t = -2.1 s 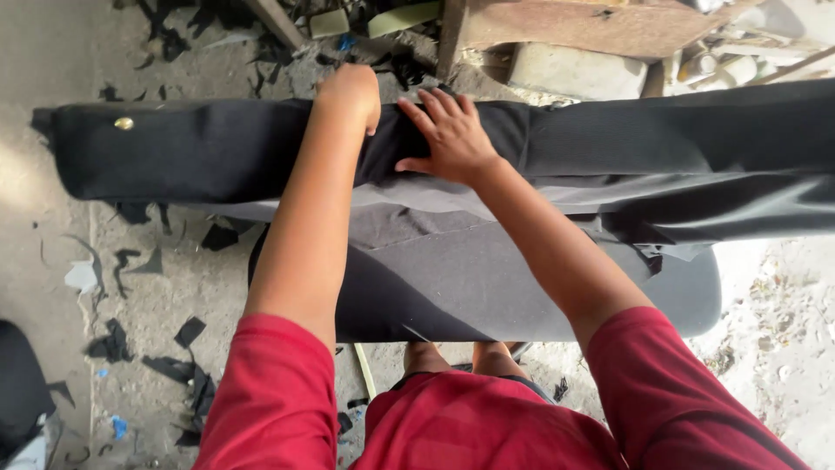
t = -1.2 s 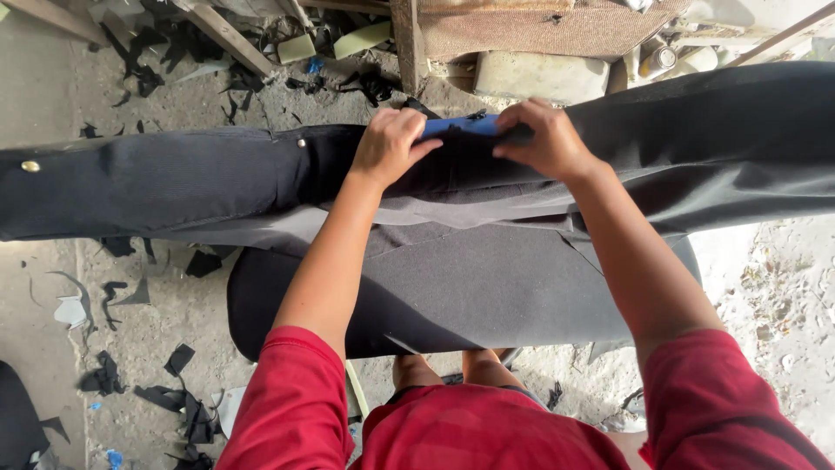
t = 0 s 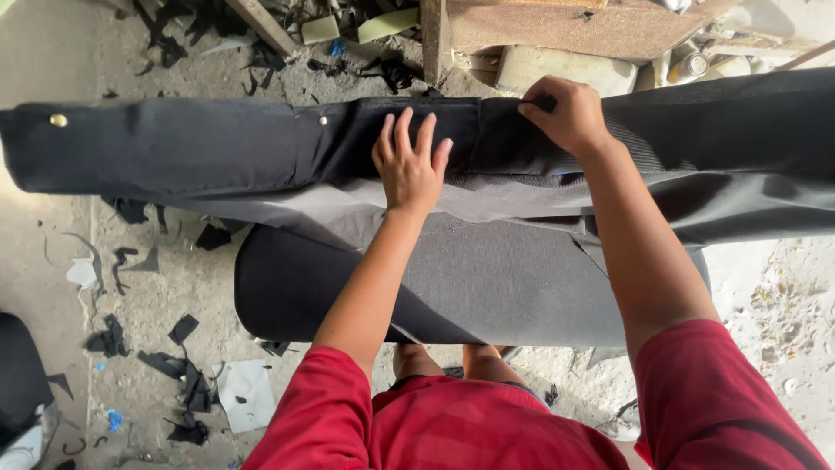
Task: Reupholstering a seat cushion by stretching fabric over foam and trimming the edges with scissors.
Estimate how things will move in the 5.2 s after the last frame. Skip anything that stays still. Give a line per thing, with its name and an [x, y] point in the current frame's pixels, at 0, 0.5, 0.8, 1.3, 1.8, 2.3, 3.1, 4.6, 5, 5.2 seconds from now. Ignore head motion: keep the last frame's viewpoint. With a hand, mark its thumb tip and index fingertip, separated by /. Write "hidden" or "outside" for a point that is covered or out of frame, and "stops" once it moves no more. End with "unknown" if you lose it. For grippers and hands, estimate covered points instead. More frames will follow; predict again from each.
black and grey fabric seat cover: [472, 163] [478, 169] [480, 171] [433, 183] [446, 176] [449, 179] [488, 172] [477, 177] [493, 171] [517, 181]
left hand: [448, 142]/[430, 118] [432, 149]/[394, 113] [381, 173]/[351, 158] [323, 209]/[305, 203] [313, 187]/[301, 190] [365, 156]/[325, 180] [466, 108]/[454, 93] [618, 139]/[614, 95] [639, 137]/[617, 99] [695, 125]/[658, 84]
right hand: [523, 108]/[527, 100] [533, 102]/[527, 98] [509, 95]/[523, 94] [321, 124]/[350, 97] [347, 112]/[370, 105] [339, 139]/[364, 106] [455, 124]/[472, 114] outside outside outside

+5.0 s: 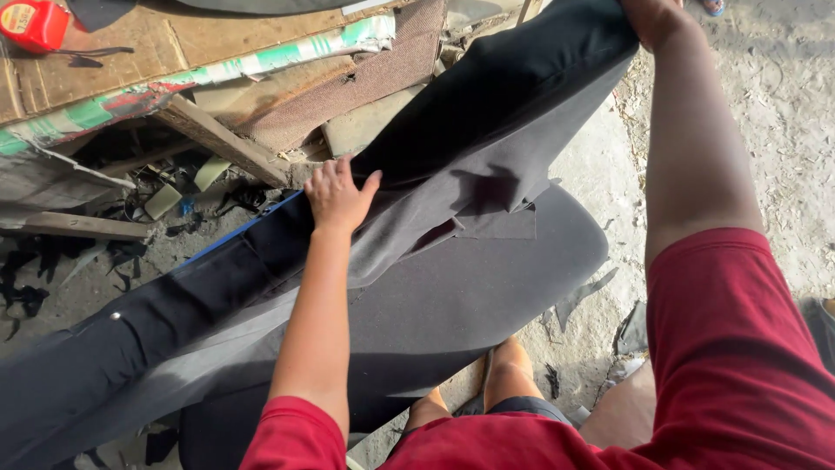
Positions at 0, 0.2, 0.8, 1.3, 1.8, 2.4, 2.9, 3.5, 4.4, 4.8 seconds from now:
black and grey fabric seat cover: [277, 277] [285, 279] [399, 210] [437, 187] [421, 188] [440, 175] [388, 207] [389, 200] [334, 236] [332, 233]
left hand: [381, 178]/[350, 159] [394, 155]/[362, 137] [527, 63]/[508, 45] [515, 61]/[489, 55] [521, 29]/[492, 43] [602, 10]/[557, 13] [554, 5]/[530, 14] [457, 60]/[443, 51] [431, 141]/[409, 132] [429, 136]/[405, 122]
right hand: [560, 6]/[564, 9] outside [600, 38]/[599, 48] [625, 60]/[606, 61] [558, 17]/[570, 29] [608, 72]/[601, 84] [581, 51]/[589, 59] outside/[576, 9] outside/[585, 9] outside/[577, 6]

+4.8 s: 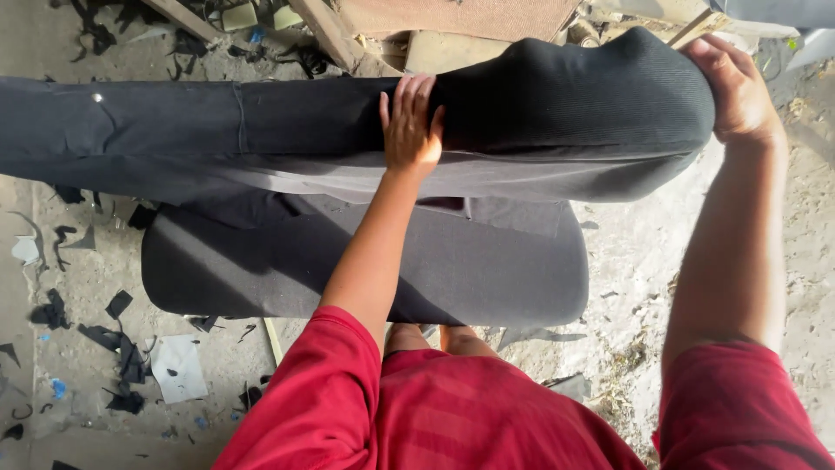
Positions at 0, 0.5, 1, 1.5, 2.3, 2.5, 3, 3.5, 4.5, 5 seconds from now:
black and grey fabric seat cover: [294, 141] [275, 144] [260, 150] [265, 144] [280, 135] [287, 140] [283, 146] [286, 150] [313, 147] [290, 146]
left hand: [445, 107]/[434, 78] [453, 106]/[440, 74] [379, 112]/[343, 78] [417, 107]/[371, 68] [432, 116]/[377, 78] [433, 113]/[377, 79] [430, 112]/[374, 79] [420, 110]/[367, 81] [406, 103]/[365, 79] [426, 108]/[377, 86]
right hand: [696, 42]/[680, 64] [479, 92]/[501, 44] [460, 113]/[489, 63] [443, 103]/[483, 46] [441, 130]/[439, 89] [462, 84]/[468, 87] [568, 67]/[575, 75] [713, 67]/[663, 60] [694, 111]/[688, 113] [734, 102]/[716, 109]

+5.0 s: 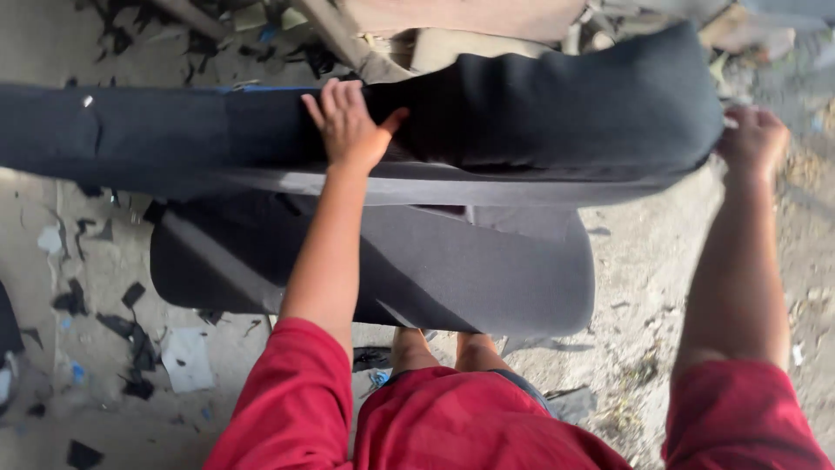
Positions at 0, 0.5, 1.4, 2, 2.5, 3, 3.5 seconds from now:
black and grey fabric seat cover: [274, 146] [269, 155] [269, 161] [269, 160] [266, 165] [282, 163] [264, 157]
left hand: [408, 109]/[360, 86] [411, 117]/[358, 89] [419, 151]/[367, 113] [419, 141]/[369, 107] [323, 149]/[293, 129] [411, 153]/[417, 141] [429, 151]/[416, 123]
right hand: [744, 103]/[726, 110] [497, 48]/[502, 22] [425, 172]/[421, 161] [402, 138]/[429, 115] [454, 133]/[464, 104] [441, 132]/[456, 98] [485, 47]/[490, 47]

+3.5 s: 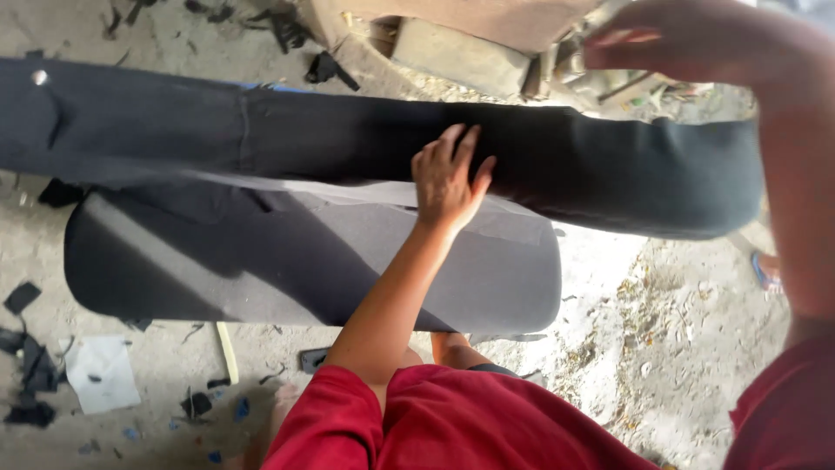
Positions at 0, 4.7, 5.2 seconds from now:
black and grey fabric seat cover: [300, 150] [366, 172] [352, 166]
left hand: [489, 159]/[476, 129] [477, 111]/[452, 89] [473, 129]/[440, 113]
right hand: [595, 68]/[583, 65] [694, 112]/[698, 98] [700, 123]/[693, 114]

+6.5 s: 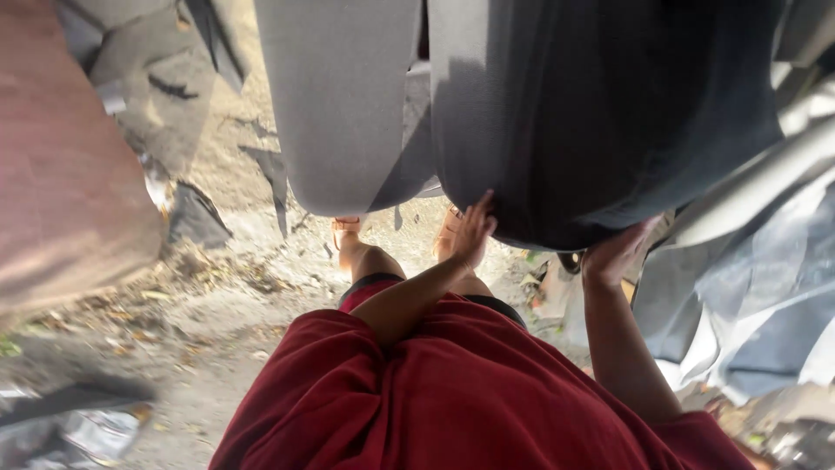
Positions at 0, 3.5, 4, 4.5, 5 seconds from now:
black and grey fabric seat cover: [574, 104] [623, 42] [616, 75] [594, 84] [611, 63]
left hand: [496, 216]/[492, 189] [463, 128]/[461, 130] [514, 195]/[506, 177] [586, 223]/[591, 217] [586, 221]/[592, 211]

